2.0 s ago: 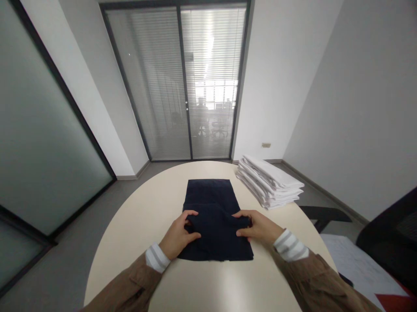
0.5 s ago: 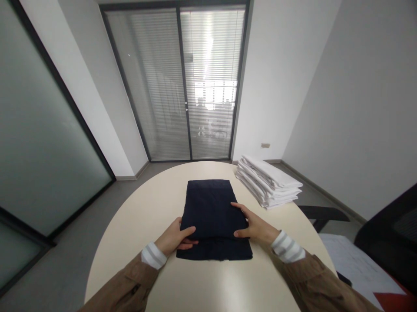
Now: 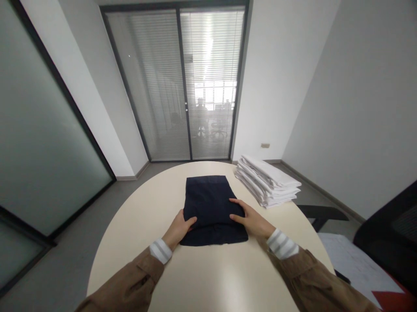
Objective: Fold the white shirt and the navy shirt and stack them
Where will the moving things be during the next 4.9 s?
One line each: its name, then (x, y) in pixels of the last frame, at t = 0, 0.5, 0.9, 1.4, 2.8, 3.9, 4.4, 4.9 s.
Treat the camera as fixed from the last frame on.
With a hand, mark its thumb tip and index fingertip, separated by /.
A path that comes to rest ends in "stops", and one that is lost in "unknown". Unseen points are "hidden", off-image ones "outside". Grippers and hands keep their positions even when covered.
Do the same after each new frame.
navy shirt: (211, 210) (210, 210) (211, 210) (210, 210) (215, 238) (217, 241) stops
right hand: (231, 215)/(229, 199) (232, 231)/(226, 209) (232, 233)/(227, 212) (223, 231)/(215, 214) (218, 242)/(210, 232) (233, 188)/(229, 188) (218, 205)/(216, 195) (221, 205)/(224, 193)

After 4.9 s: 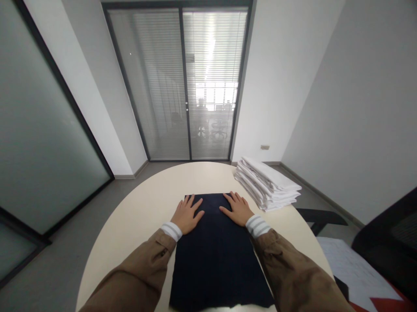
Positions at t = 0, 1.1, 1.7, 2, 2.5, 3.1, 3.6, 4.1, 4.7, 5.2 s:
navy shirt: (215, 246) (216, 240) (216, 228) (215, 226) (215, 220) (215, 222) (215, 230) (215, 232) (213, 228) (211, 227)
left hand: (203, 212)/(202, 200) (196, 202)/(193, 193) (196, 207)/(195, 194) (196, 207)/(195, 194) (196, 208)/(196, 198) (192, 212)/(193, 205) (189, 212)/(187, 211) (189, 210)/(189, 205) (201, 210)/(203, 198) (209, 229)/(208, 207)
right hand: (220, 208)/(222, 195) (231, 193)/(230, 184) (228, 205)/(226, 194) (230, 209)/(227, 196) (230, 211)/(226, 197) (231, 209)/(228, 196) (235, 210)/(232, 205) (234, 210)/(231, 206) (225, 210)/(220, 207) (206, 239)/(204, 213)

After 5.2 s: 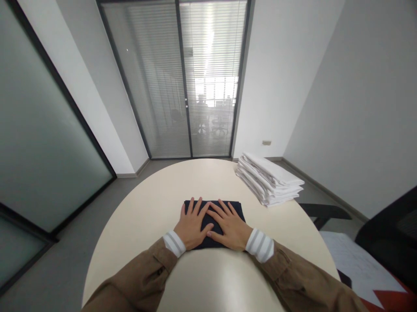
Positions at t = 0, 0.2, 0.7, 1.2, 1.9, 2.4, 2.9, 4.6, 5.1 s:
navy shirt: (213, 223) (214, 222) (216, 223) (214, 222) (214, 216) (213, 211) (222, 194) hidden (276, 162)
left hand: (211, 225)/(209, 203) (212, 224)/(207, 203) (196, 207)/(189, 194) (193, 200)/(191, 195) (189, 195)/(188, 191) (195, 200)/(193, 194) (189, 199)/(192, 199) (191, 204)/(192, 200) (192, 204)/(193, 199)
right hand: (208, 235)/(205, 209) (216, 227)/(217, 202) (230, 201)/(229, 195) (231, 199)/(232, 191) (231, 206)/(227, 197) (230, 211)/(227, 200) (236, 188)/(234, 181) unknown

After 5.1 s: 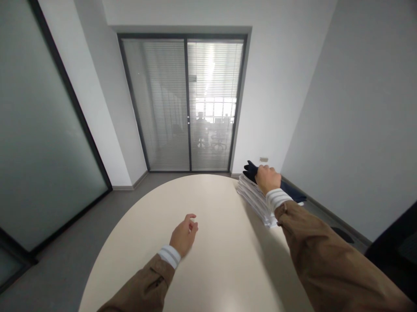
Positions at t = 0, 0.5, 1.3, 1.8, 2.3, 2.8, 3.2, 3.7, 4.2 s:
left hand: (195, 223)/(196, 218) (195, 225)/(196, 218) (195, 226)/(196, 219) (196, 226)/(197, 220) (204, 230)/(207, 226) (208, 228)/(210, 217) unknown
right hand: (258, 173)/(261, 172) (260, 174)/(258, 174) (243, 181)/(247, 175) (245, 187)/(248, 176) (233, 205)/(231, 197) (222, 228)/(221, 215) unknown

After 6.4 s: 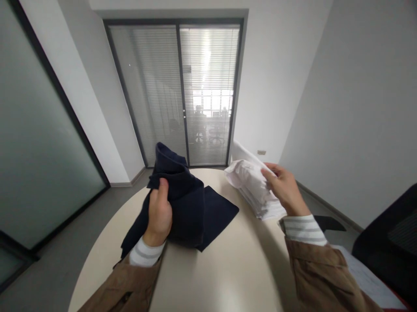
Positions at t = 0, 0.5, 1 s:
white shirt: (251, 173) (225, 221) (222, 222)
right hand: (263, 171)/(262, 166) (227, 209)/(223, 198) (225, 207)/(218, 205)

